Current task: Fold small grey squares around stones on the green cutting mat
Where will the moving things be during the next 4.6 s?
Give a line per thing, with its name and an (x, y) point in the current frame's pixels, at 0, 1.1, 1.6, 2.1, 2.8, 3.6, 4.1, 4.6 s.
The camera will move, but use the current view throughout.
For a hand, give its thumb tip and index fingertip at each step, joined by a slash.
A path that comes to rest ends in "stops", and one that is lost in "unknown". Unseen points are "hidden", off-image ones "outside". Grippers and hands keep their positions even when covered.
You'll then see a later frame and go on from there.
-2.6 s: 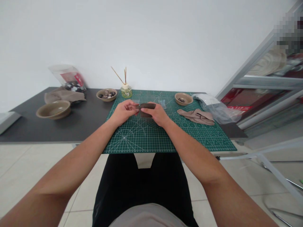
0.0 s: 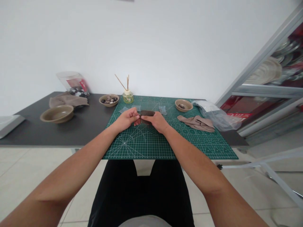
left hand: (142, 117)/(136, 118) (141, 118)/(136, 120) (141, 118)/(136, 120) (141, 119)/(136, 120) (141, 117)/(140, 113) (142, 120)/(136, 119) stops
right hand: (141, 117)/(141, 118) (142, 117)/(142, 116) (142, 117)/(142, 117) (142, 117)/(142, 116) (143, 114)/(143, 113) (142, 116)/(142, 114) stops

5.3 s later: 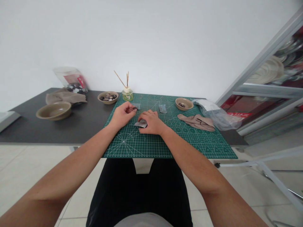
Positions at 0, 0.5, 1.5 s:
small dark stone: (135, 108) (137, 111) (146, 117)
left hand: (137, 111)/(133, 111) (139, 114)/(137, 111) (140, 122)/(141, 119)
right hand: (139, 130)/(139, 123) (138, 119)/(139, 113) (143, 121)/(144, 120)

